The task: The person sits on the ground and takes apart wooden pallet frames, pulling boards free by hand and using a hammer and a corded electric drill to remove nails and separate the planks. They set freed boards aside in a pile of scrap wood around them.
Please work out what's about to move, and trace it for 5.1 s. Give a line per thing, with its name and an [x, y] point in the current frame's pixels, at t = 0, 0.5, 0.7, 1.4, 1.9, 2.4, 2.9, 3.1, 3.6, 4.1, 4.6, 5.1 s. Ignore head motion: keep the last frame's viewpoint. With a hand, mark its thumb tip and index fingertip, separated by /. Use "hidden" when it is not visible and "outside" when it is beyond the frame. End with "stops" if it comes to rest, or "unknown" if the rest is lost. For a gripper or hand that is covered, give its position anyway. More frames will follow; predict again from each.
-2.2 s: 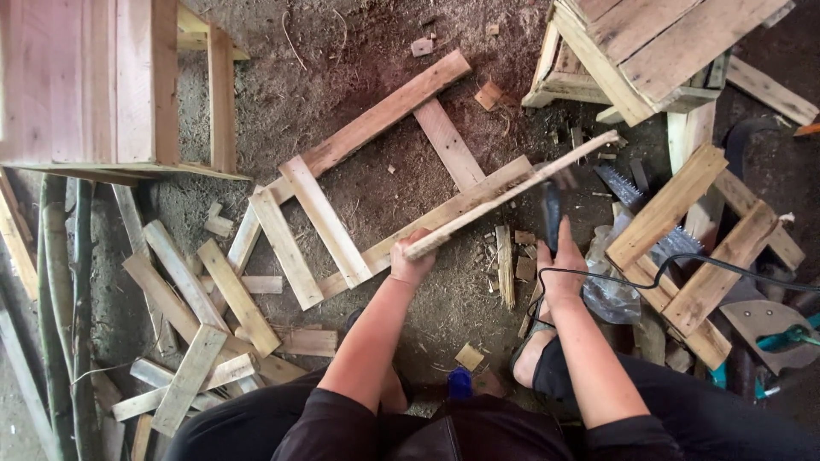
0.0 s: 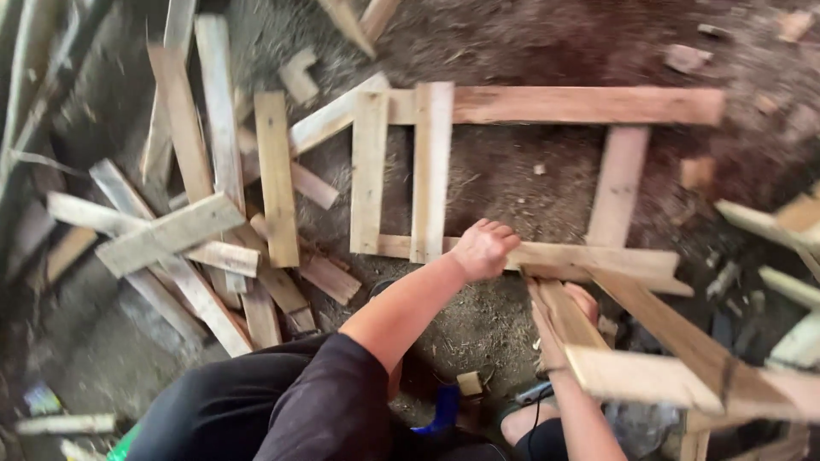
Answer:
claw hammer with dark handle: [536, 392] [536, 392] [536, 392] [536, 392] [601, 350] [596, 339] [631, 377] [602, 365] [582, 345] [580, 330] [576, 322] [583, 332]
wooden slatted chair frame: [532, 218] [507, 205] [508, 203] [559, 239] [592, 293] [578, 297] [558, 267] [548, 255] [546, 260] [550, 257] [550, 257] [556, 258]
left hand: [503, 255]/[517, 244] [488, 252]/[505, 243] [490, 248]/[504, 239] [575, 320]/[598, 295] [583, 355]/[573, 334] [591, 364]/[584, 338] [574, 336]/[567, 307] [568, 325]/[560, 301] [567, 328]/[560, 312] [564, 325]/[563, 305] [567, 331]/[560, 309] [559, 329]/[552, 300]
right hand: [532, 304]/[565, 289] [546, 321]/[544, 306] [532, 305]/[532, 291] [591, 326]/[601, 320] [593, 346]/[613, 355] [571, 353]/[591, 362] [610, 392]/[623, 391] [584, 399]/[599, 395] [569, 363]/[591, 362] [578, 350]/[597, 330] [570, 351]/[592, 331] [575, 356]/[602, 334]

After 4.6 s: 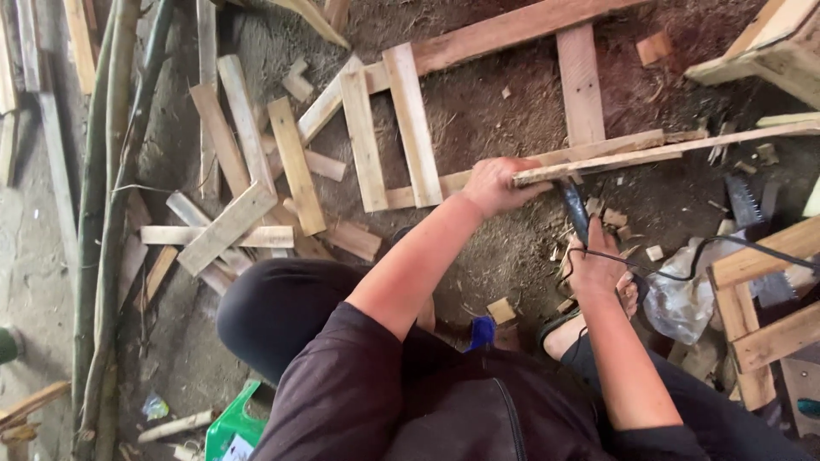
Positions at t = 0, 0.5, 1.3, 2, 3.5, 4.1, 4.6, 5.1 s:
claw hammer with dark handle: [577, 215] [582, 216] [604, 243] [661, 188] hidden hidden [699, 254] [699, 254]
wooden slatted chair frame: [515, 128] [522, 131] [505, 118] [500, 120] [500, 124] [513, 134] [493, 107] [443, 125]
left hand: [546, 190]/[538, 177] [542, 195]/[533, 176] [520, 191]/[494, 181] [508, 191]/[500, 185] [507, 195]/[505, 180] [367, 180]/[352, 179] [338, 133]/[333, 123] [216, 80]/[216, 60]
right hand: [580, 245]/[595, 220] [580, 242]/[601, 214] [599, 261]/[610, 251] [638, 213]/[658, 206] [579, 195]/[594, 184] [546, 185]/[555, 170] [539, 167]/[568, 151] [546, 171]/[559, 149]

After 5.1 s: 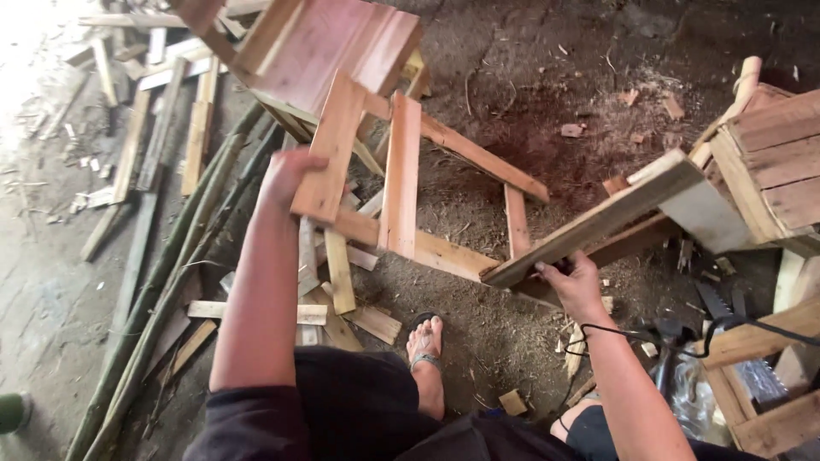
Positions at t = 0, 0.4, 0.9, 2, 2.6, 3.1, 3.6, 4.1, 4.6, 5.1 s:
wooden slatted chair frame: [464, 218] [441, 213] [436, 215] [463, 207] [425, 192] [412, 193] [407, 199] [404, 200] [415, 201] [420, 188]
left hand: [327, 164]/[329, 154] [359, 60]/[366, 55] [453, 111]/[443, 91] [466, 261]/[452, 253] [424, 245]/[414, 235] [409, 242]/[402, 236] [413, 235]/[407, 236] [422, 231]/[423, 220] [422, 232]/[410, 226] [410, 226]/[402, 224]
right hand: [539, 268]/[549, 253] [517, 263]/[518, 257] [504, 284]/[494, 284] [644, 258]/[641, 251] [610, 288]/[610, 290] [555, 344]/[554, 346] [547, 345]/[544, 338] [591, 336]/[594, 334] [601, 335]/[606, 334] [666, 412]/[666, 351]

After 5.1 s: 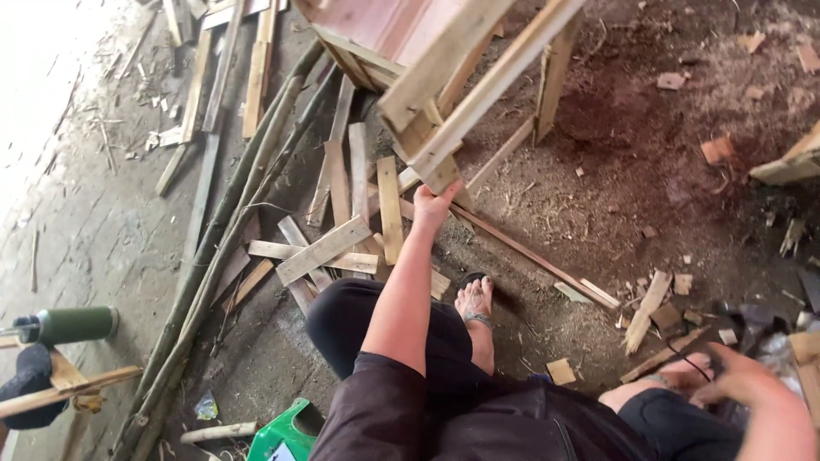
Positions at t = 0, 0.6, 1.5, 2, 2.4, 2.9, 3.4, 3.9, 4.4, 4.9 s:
wooden slatted chair frame: [471, 147] [473, 147] [541, 149] [557, 173] [551, 172] [524, 158] [509, 176] [498, 234] [502, 214] [470, 214]
left hand: [457, 187]/[447, 185] [446, 174]/[457, 165] [532, 155]/[521, 129] [539, 168]/[536, 145] [534, 164]/[528, 142] [491, 168]/[477, 149] [452, 181]/[431, 166] [505, 170]/[487, 153] [462, 159]/[466, 165] [393, 177]/[420, 183]
right hand: [703, 403]/[712, 343] [596, 315]/[600, 281] unknown

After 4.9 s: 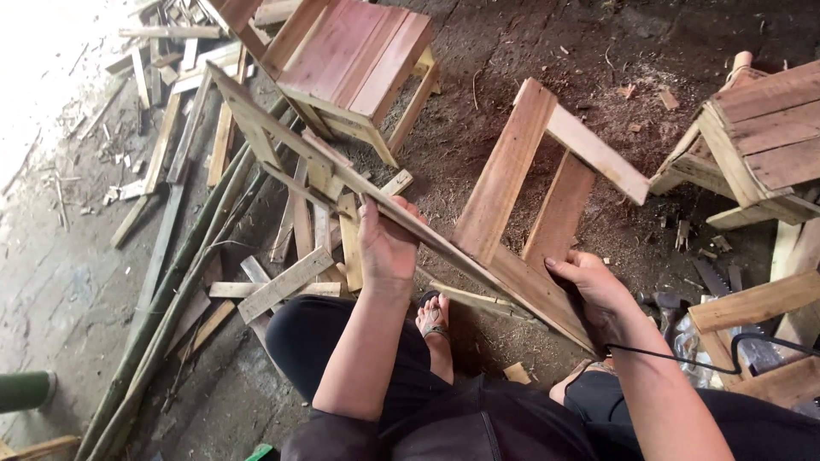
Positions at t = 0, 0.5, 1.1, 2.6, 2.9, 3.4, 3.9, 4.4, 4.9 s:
wooden slatted chair frame: [429, 230] [428, 227] [407, 224] [418, 228] [415, 219] [419, 220] [425, 215] [424, 215] [454, 169]
left hand: [359, 199]/[381, 203] [371, 197]/[380, 201] [380, 180]/[377, 182] [333, 201]/[362, 216] [327, 194]/[358, 206] [342, 199]/[373, 214] [359, 190]/[387, 210] [374, 191]/[399, 210] [462, 158]/[476, 163]
right hand: [551, 261]/[549, 260] [539, 258]/[545, 275] [553, 262]/[553, 241] [542, 278]/[532, 257] [554, 282]/[546, 271] [540, 290]/[532, 275] [539, 297]/[535, 288] [539, 294]/[538, 294] [517, 269]/[502, 217]

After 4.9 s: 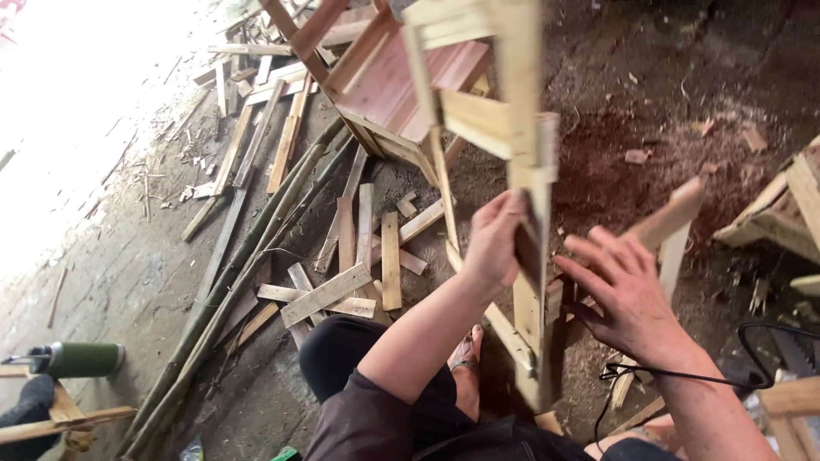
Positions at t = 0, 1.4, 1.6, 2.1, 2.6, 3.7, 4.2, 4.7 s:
claw hammer with dark handle: [729, 402] [729, 402] [729, 402] [729, 402] [729, 402] [716, 415] [713, 392] [685, 325]
wooden slatted chair frame: [512, 205] [642, 213] [640, 220] [630, 222] [642, 219] [631, 212] [632, 206] [633, 205]
left hand: [522, 195]/[537, 200] [654, 269]/[636, 254] [629, 271]/[622, 249] [506, 223]/[492, 232] [522, 222]/[491, 226] [513, 219]/[486, 212] [532, 216]/[502, 214] [545, 213]/[518, 218]
right hand: [571, 313]/[560, 258] [555, 284]/[555, 276] [559, 287]/[560, 281] [566, 291]/[565, 282] [585, 293]/[589, 283] [700, 446]/[710, 458] [712, 421]/[714, 431] [680, 351]/[675, 360]

